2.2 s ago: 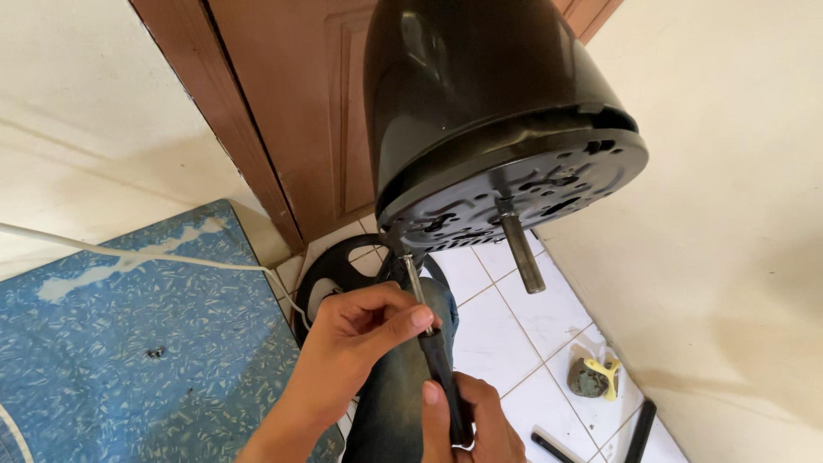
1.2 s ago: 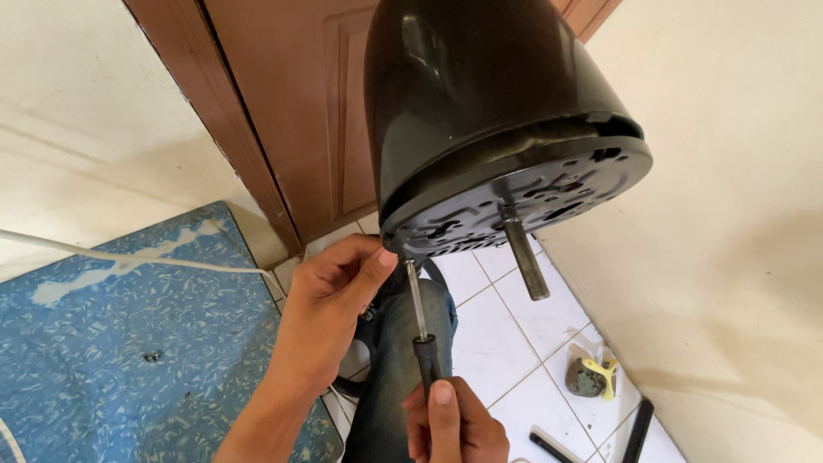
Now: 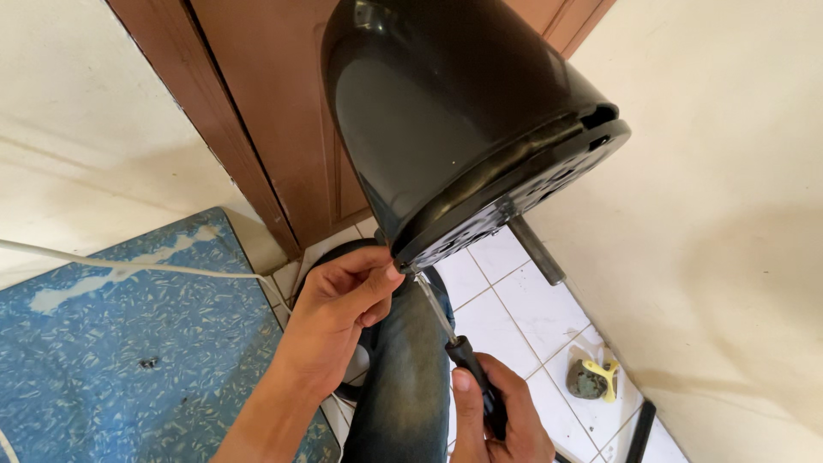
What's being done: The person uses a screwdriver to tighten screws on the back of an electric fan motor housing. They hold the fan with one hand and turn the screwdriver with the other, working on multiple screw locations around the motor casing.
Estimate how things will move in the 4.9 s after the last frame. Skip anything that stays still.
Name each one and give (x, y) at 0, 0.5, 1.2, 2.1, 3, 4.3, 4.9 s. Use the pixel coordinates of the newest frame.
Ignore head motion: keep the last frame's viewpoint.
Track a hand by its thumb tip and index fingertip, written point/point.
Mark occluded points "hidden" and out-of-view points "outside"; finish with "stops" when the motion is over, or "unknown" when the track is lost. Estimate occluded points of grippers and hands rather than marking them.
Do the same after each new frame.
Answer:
left hand: (396, 267)/(406, 274) (396, 269)/(402, 275) (400, 276)/(405, 282) (399, 274)/(405, 283) (394, 270)/(408, 274) (403, 273)/(381, 297) (385, 257)/(373, 293)
right hand: (464, 370)/(482, 365) (470, 367)/(465, 366) (452, 368)/(482, 359) (458, 366)/(476, 363) (470, 353)/(449, 374) (458, 350)/(467, 350) (447, 354)/(476, 333)

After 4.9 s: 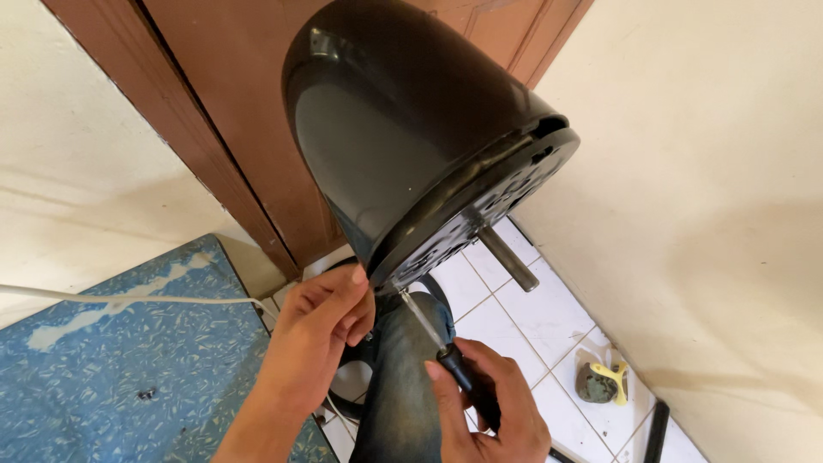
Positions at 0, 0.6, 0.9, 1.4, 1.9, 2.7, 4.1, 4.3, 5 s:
black electric fan with motor housing: (419, 141) (406, 142) (407, 141) (406, 141) (418, 140) (416, 137) (413, 135) (417, 144) (437, 134)
left hand: (364, 274)/(354, 311) (361, 271)/(356, 312) (361, 270)/(355, 313) (361, 272)/(369, 307) (376, 296)/(381, 288) (387, 294)/(379, 281) (387, 295)/(378, 285) (382, 297)/(374, 279) (381, 297)/(372, 277)

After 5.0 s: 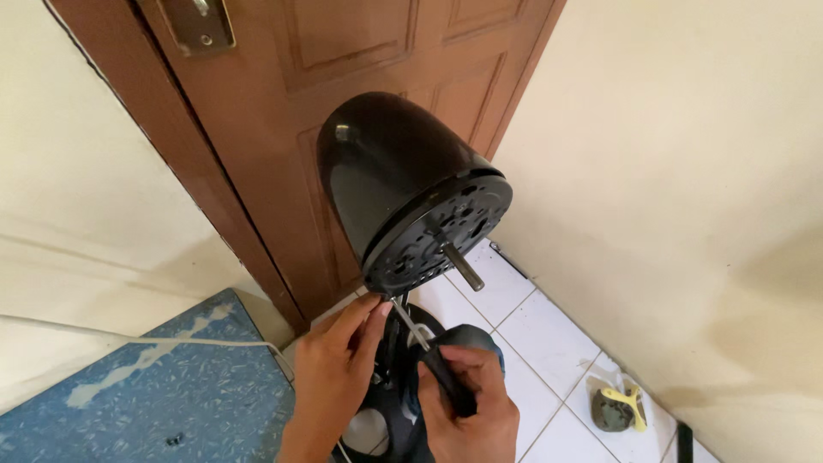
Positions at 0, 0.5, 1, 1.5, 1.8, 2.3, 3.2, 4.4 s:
black-handled screwdriver: (432, 356) (432, 374) (440, 369) (437, 381) (444, 374) (442, 380) (431, 368) (421, 366)
small silver screw: (392, 300) (392, 317) (397, 320) (396, 326) (401, 319) (399, 323) (391, 311) (389, 305)
left hand: (382, 313)/(375, 299) (383, 318)/(380, 303) (387, 319)/(384, 312) (390, 329)/(385, 316) (395, 321)/(391, 310) (413, 343)/(432, 338) (409, 330)/(415, 341) (367, 291)/(386, 304)
right hand: (424, 371)/(447, 352) (429, 374)/(454, 367) (434, 378)/(457, 362) (431, 387)/(452, 370) (443, 377)/(457, 369) (444, 382)/(454, 379) (461, 407)/(474, 399) (427, 385)/(443, 375)

